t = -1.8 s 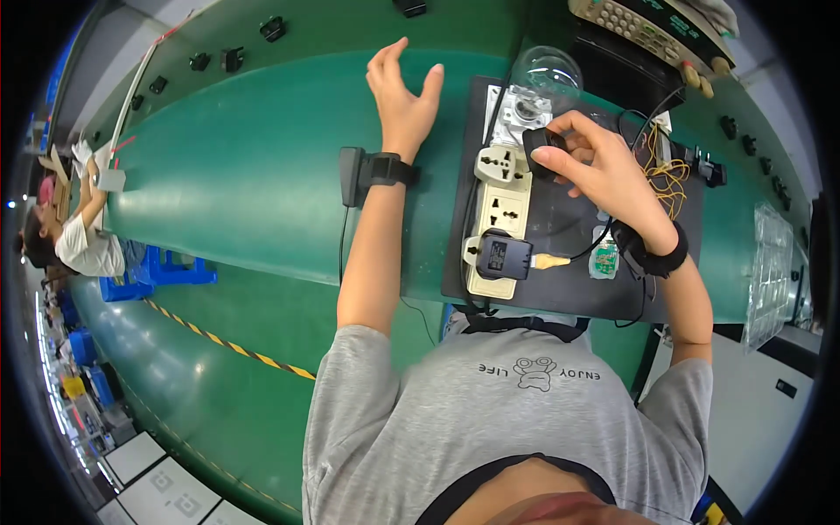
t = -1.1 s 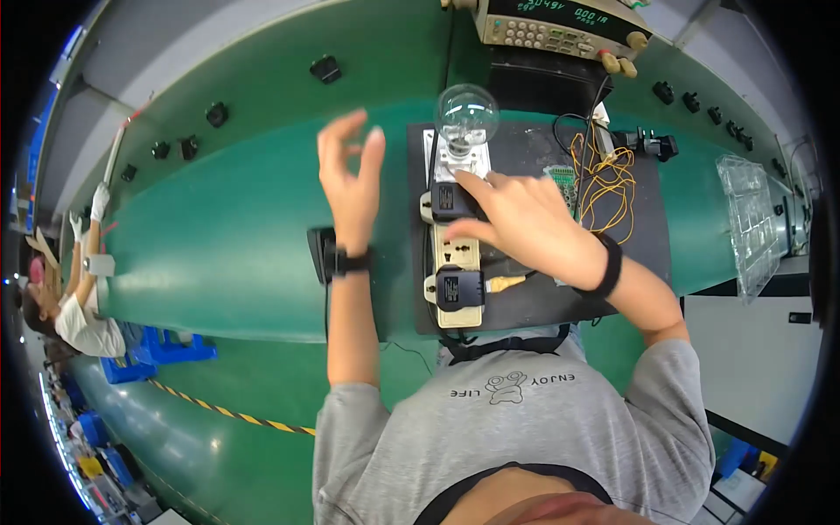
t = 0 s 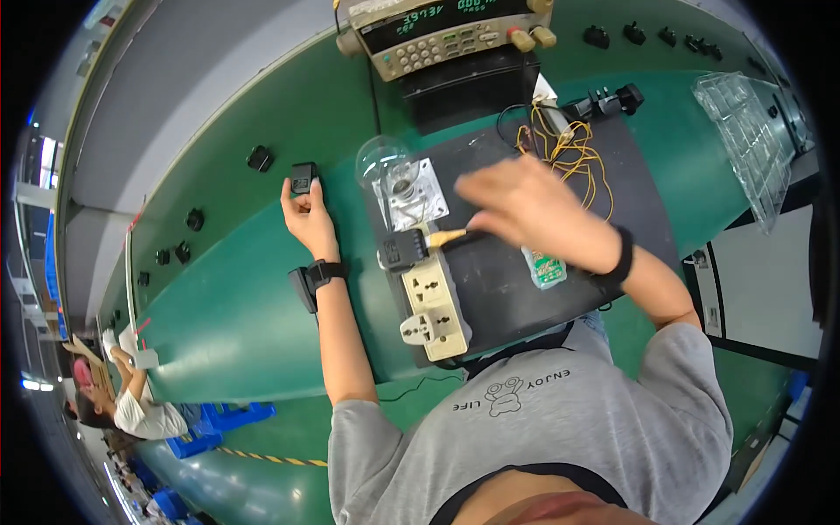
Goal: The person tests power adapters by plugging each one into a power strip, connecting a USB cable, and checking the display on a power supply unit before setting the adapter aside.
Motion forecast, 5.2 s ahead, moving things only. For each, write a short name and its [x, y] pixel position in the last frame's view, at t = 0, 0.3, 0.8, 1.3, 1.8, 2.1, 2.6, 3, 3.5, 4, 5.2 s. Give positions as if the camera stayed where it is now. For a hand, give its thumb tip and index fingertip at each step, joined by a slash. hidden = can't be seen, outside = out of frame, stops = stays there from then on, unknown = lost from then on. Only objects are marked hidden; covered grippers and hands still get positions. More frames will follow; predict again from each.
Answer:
black power adapter: [303, 177] [242, 164] stops
black power adapter: [404, 248] [404, 248] [404, 248] [404, 248] [404, 248] [404, 248] [406, 248] [393, 247] [314, 203] [246, 162] [246, 162]
black power adapter: [605, 104] [609, 112] [635, 152] [503, 247] [433, 317] [428, 326] stops
USB cable with yellow plug: [445, 238] [445, 238] [445, 238] [445, 238] [445, 238] [445, 238] [451, 234] [475, 311] [466, 320] [474, 313] [474, 313]
left hand: [317, 181]/[288, 178] [328, 169]/[289, 163] [318, 175]/[291, 171] [316, 201]/[282, 200] [328, 192]/[294, 188] [325, 192]/[289, 186] [422, 264]/[404, 229] [412, 261]/[388, 238] [328, 197]/[304, 191] [328, 172]/[278, 167] [340, 192]/[296, 190]
right hand: [492, 202]/[478, 182] [615, 127]/[603, 90] [653, 117]/[613, 104] [517, 272]/[484, 208] [473, 329]/[425, 297] [464, 339]/[420, 313] [469, 246]/[463, 221] [493, 312]/[489, 298] [486, 324]/[476, 303] [551, 59]/[542, 30] [432, 256]/[390, 234]

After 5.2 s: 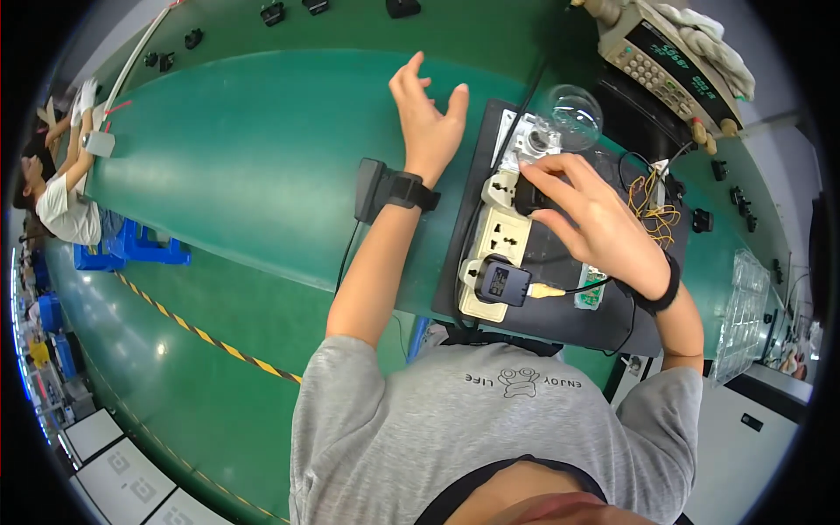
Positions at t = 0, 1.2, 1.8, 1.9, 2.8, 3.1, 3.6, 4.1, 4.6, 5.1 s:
black power adapter: [504, 282] [460, 223] outside stops
black power adapter: [533, 193] [530, 192] [530, 192] [530, 192] [530, 192] [530, 192] [532, 192] [532, 190] [453, 79] [542, 2]
black power adapter: [672, 188] [672, 188] [674, 193] [670, 193] [571, 272] [504, 284] stops
USB cable with yellow plug: [545, 291] [563, 208] [569, 212] [569, 212] [569, 212] [569, 212] [570, 210] [548, 291] [527, 298] [543, 295]
left hand: [463, 92]/[419, 56] [449, 253]/[436, 174] [455, 54]/[427, 19] [452, 54]/[424, 20] [445, 87]/[413, 55] [462, 98]/[439, 65] [512, 226]/[533, 173] [514, 215]/[529, 171] [455, 90]/[425, 58] [446, 63]/[406, 22]
right hand: [543, 218]/[528, 171] [575, 218]/[575, 210] [686, 203]/[686, 165] [682, 204]/[680, 167] [558, 302]/[573, 245] [500, 314]/[504, 260] [561, 235]/[575, 201] [558, 302]/[558, 278] [532, 310]/[534, 282] [678, 144]/[685, 118]

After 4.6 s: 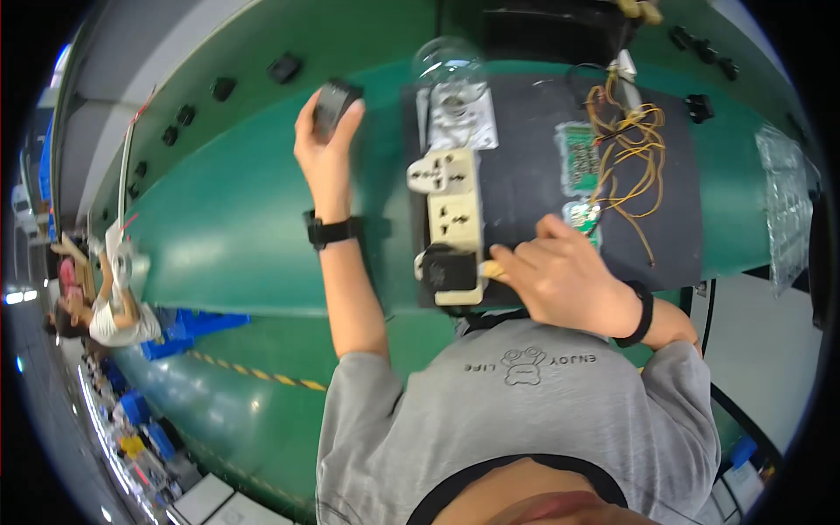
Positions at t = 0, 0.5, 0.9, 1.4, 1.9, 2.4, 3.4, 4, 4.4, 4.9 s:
black power adapter: [335, 110] [249, 76] stops
black power adapter: hidden hidden hidden [638, 33] [628, 37] [656, 73] [619, 142] [464, 152] [452, 171] [451, 171]
black power adapter: hidden hidden hidden hidden [662, 52] [671, 97] stops
USB cable with yellow plug: [492, 269] [504, 262] [504, 262] [504, 262] [504, 262] [504, 262] [504, 262] [504, 262] [504, 262] [528, 202]
left hand: [358, 109]/[328, 93] [363, 78]/[311, 63] [361, 79]/[318, 67] [354, 83]/[317, 72] [354, 80]/[321, 70] [355, 78]/[324, 68] [369, 105]/[338, 92] [377, 94]/[346, 81] [382, 94]/[359, 80] [469, 291]/[464, 236]
right hand: [510, 277]/[499, 250] [631, 37]/[626, 6] [644, 68]/[625, 42] [674, 21]/[695, 27] [634, 38]/[637, 34] [674, 81]/[661, 62] [617, 92]/[590, 121] [475, 186]/[434, 134] [464, 200]/[428, 151] [546, 219]/[541, 208]

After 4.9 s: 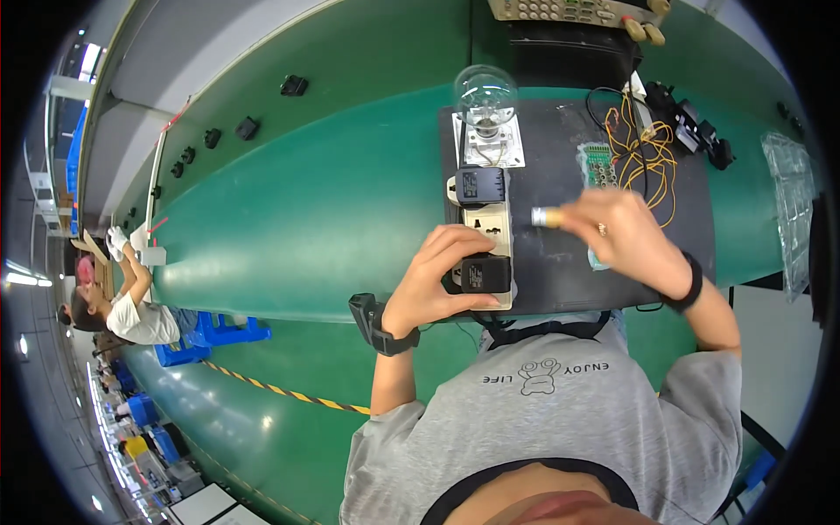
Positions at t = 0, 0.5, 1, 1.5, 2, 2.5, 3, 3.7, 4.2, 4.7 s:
black power adapter: [484, 273] [386, 168] [374, 88] [292, 112] stops
black power adapter: [480, 185] [480, 185] [480, 185] [480, 185] [480, 185] [480, 185] [480, 185] [485, 187] [369, 136] [363, 130]
black power adapter: [689, 134] [689, 134] [689, 134] [680, 134] [715, 144] [546, 239] [499, 270] [483, 275] stops
USB cable with yellow plug: [551, 217] [520, 189] [515, 187] [526, 187] [526, 187] [526, 187] [526, 187] [531, 237] [534, 271] [526, 272]
left hand: [494, 303]/[491, 249] [390, 178]/[365, 152] [374, 98]/[344, 95] [371, 97]/[335, 90] [373, 130]/[336, 126] [383, 119]/[337, 115] [385, 118]/[341, 112] [475, 182]/[471, 155] [395, 156]/[359, 119] [380, 137]/[351, 127]
right hand: [568, 234]/[564, 224] [541, 195]/[537, 186] [529, 199]/[525, 182] [676, 149]/[686, 122] [733, 154]/[712, 130] [557, 260]/[543, 201] [536, 290]/[485, 247] [516, 253]/[498, 208] [551, 283]/[546, 264] [625, 202]/[632, 163]

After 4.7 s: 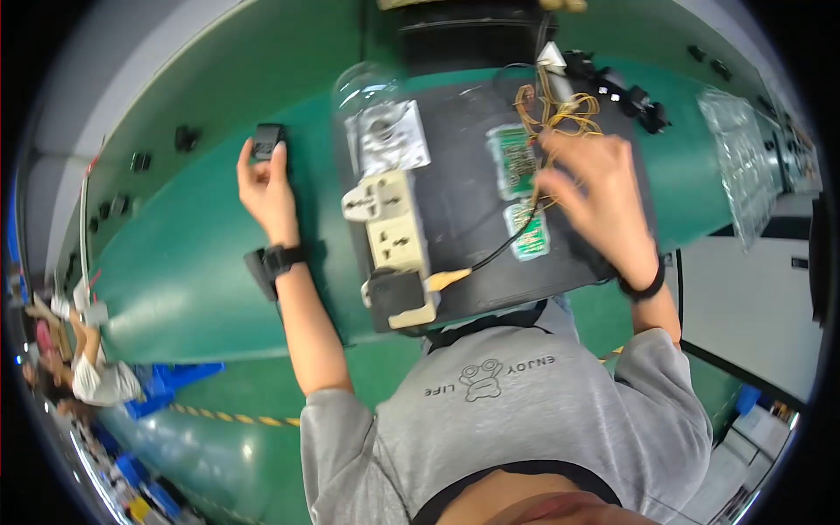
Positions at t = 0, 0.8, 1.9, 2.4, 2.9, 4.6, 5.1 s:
black power adapter: [268, 140] [148, 137] stops
black power adapter: [652, 118] [629, 139] [384, 194] stops
USB cable with yellow plug: [446, 280] [446, 280] [446, 280] [445, 280] [456, 274] [446, 280] [464, 177]
left hand: [284, 146]/[253, 140] [303, 140]/[264, 128] [321, 136]/[282, 118] [311, 140]/[292, 121] [314, 136]/[302, 123] [319, 142]/[307, 126] [370, 243]/[354, 198]
right hand: [556, 185]/[560, 142] [655, 123]/[621, 111] [425, 211]/[366, 178] [458, 293]/[443, 263] [471, 279]/[464, 255] [461, 285]/[459, 269] [490, 185]/[486, 172]

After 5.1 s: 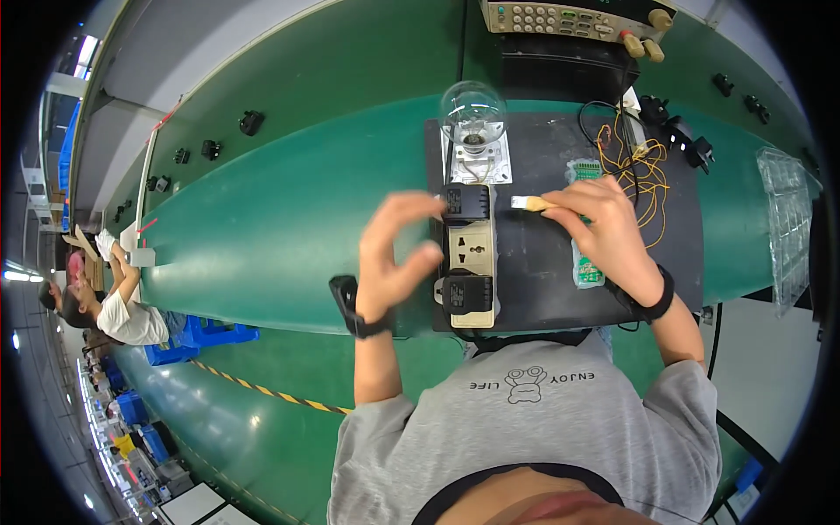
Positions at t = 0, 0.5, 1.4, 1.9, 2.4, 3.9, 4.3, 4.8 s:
black power adapter: [467, 293] [456, 296] [332, 227] [286, 89] stops
black power adapter: [466, 202] [466, 202] [466, 202] [466, 202] [466, 202] [373, 124] [354, 130] [378, 65]
black power adapter: [700, 152] [700, 152] [710, 195] [673, 188] [481, 291] [461, 296] stops
USB cable with yellow plug: [532, 203] [496, 206] [506, 208] [506, 208] [506, 208] [509, 295] stops
left hand: [440, 251]/[432, 207] [462, 320]/[453, 273] [332, 224]/[320, 200] [356, 116]/[331, 111] [362, 129]/[344, 120] [382, 141]/[350, 122] [369, 137]/[340, 125] [379, 134]/[359, 117]
right hand: [553, 214]/[551, 202] [513, 218]/[509, 202] [709, 185]/[719, 203] [689, 200]/[655, 156] [488, 322]/[493, 263] [532, 300]/[527, 282] [632, 195]/[620, 158] [677, 158]/[676, 128]

